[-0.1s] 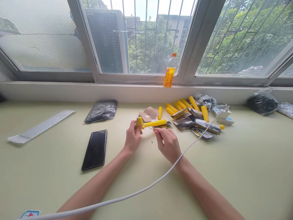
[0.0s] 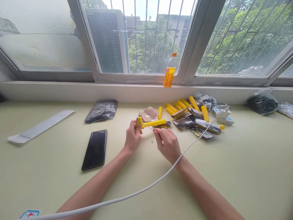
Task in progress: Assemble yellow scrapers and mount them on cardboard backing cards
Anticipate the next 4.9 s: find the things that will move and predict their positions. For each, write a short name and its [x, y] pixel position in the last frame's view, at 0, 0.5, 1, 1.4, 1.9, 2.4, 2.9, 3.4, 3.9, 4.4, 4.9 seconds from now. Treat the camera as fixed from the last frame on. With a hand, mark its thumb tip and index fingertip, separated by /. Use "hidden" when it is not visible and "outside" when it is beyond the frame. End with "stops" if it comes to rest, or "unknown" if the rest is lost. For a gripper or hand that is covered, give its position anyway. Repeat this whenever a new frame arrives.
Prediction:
right hand: [156, 132]/[154, 133] [154, 134]/[153, 133] [152, 136]/[153, 136] [153, 135]/[155, 136] [153, 136]/[155, 137] [153, 135]/[153, 139] [152, 134]/[153, 142] [153, 133]/[154, 142] [151, 133]/[153, 144] [152, 133]/[153, 143] [153, 135]/[154, 140]

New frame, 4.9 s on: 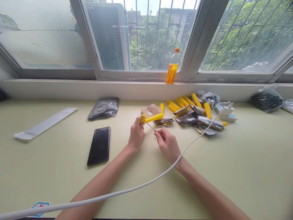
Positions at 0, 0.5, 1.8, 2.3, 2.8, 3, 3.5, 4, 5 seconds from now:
yellow scraper: [149, 120] [149, 120] [153, 120] [153, 120] [155, 122] [155, 121] [156, 122] [156, 121] [139, 116]
small thin screwdriver: [154, 130] [154, 129] [155, 130] [156, 130] [158, 130] [158, 129] [159, 130] [158, 129] [162, 131]
left hand: [143, 123]/[145, 121] [143, 124]/[145, 122] [145, 126]/[149, 122] [146, 126]/[149, 122] [147, 127]/[151, 123] [147, 126]/[151, 122] [147, 127]/[151, 122] [148, 126]/[152, 122] [139, 123]/[134, 118]
right hand: [156, 132]/[157, 137] [157, 131]/[158, 137] [157, 133]/[157, 140] [155, 133]/[155, 137] [158, 131]/[158, 139] [157, 129]/[155, 133] [158, 132]/[155, 134] [157, 128]/[154, 133] [164, 133]/[164, 135]

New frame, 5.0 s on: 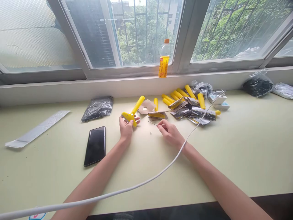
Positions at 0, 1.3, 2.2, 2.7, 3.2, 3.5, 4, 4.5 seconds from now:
yellow scraper: [133, 113] [140, 114] [147, 115] [126, 109] [123, 112] [126, 112] [128, 111] [142, 116]
small thin screwdriver: [157, 125] [155, 124] [157, 126] [155, 130] [160, 132] [161, 133] [161, 132] [156, 127]
tiny metal screw: [151, 133] [151, 133] [151, 133] [151, 133] [151, 133] [151, 133] [151, 133] [150, 125]
left hand: [134, 120]/[128, 115] [144, 121]/[136, 116] [148, 123]/[150, 119] [130, 114]/[127, 113] [127, 115]/[125, 114] [128, 115]/[128, 114] [131, 115]/[128, 115] [142, 120]/[140, 117]
right hand: [159, 127]/[159, 130] [150, 131]/[154, 130] [151, 127]/[153, 131] [159, 133]/[162, 137] [165, 133]/[173, 135] [166, 132]/[174, 134] [166, 132]/[173, 134] [158, 129]/[158, 133]

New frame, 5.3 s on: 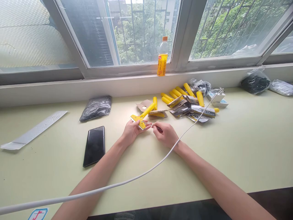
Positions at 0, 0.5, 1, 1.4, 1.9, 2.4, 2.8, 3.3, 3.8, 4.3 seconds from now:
yellow scraper: [143, 116] [143, 116] [143, 116] [143, 116] [143, 116] [149, 118] [150, 119] [151, 119] [152, 118] [153, 117]
left hand: [142, 120]/[142, 118] [142, 120]/[143, 118] [145, 122]/[142, 117] [146, 122]/[141, 117] [146, 122]/[141, 116] [151, 126]/[148, 118] [151, 125]/[148, 119] [148, 122]/[149, 119] stops
right hand: [155, 128]/[154, 132] [153, 127]/[150, 128] [152, 126]/[150, 128] [152, 127]/[150, 128] [154, 124]/[153, 127] [149, 125]/[148, 126] [149, 125]/[149, 127] [148, 127]/[148, 129] [148, 127]/[148, 129] [148, 127]/[152, 128]

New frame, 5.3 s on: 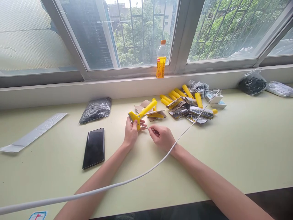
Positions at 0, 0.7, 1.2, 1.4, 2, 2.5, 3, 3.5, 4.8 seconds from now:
yellow scraper: [141, 115] [141, 116] [145, 116] [143, 116] [144, 115] [143, 115] [145, 115] [141, 115] [146, 119]
small thin screwdriver: [149, 128] [149, 128] [148, 130] [147, 129] [147, 129] [146, 130] [147, 129] [146, 128] [159, 123]
left hand: [139, 118]/[137, 118] [139, 119]/[139, 118] [141, 120]/[141, 119] [140, 120]/[141, 119] [141, 120]/[141, 121] [139, 120]/[140, 120] [141, 120]/[141, 120] [138, 118]/[138, 117] [147, 127]/[144, 117]
right hand: [150, 130]/[150, 133] [150, 130]/[150, 133] [151, 132]/[153, 137] [152, 133]/[150, 137] [147, 129]/[151, 131] [147, 131]/[150, 135] [148, 127]/[150, 131] [148, 129]/[149, 133] [155, 123]/[160, 126]

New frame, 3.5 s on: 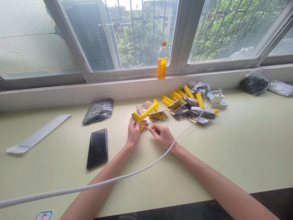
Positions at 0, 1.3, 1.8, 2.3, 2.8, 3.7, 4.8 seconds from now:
yellow scraper: [143, 116] [148, 120] [147, 119] [146, 120] [146, 118] stops
small thin screwdriver: [148, 128] [161, 124] [161, 122] [161, 121] [160, 120] [157, 124] [160, 126]
left hand: [141, 119]/[140, 118] [149, 127]/[146, 118] [150, 127]/[144, 117] [151, 130]/[149, 122] [151, 128]/[149, 122] [151, 128]/[150, 120] [151, 126]/[148, 121]
right hand: [150, 129]/[151, 133] [157, 123]/[162, 127] [156, 123]/[160, 126] [157, 122]/[159, 126] [157, 122]/[159, 126] [151, 128]/[155, 130] [151, 125]/[153, 126]

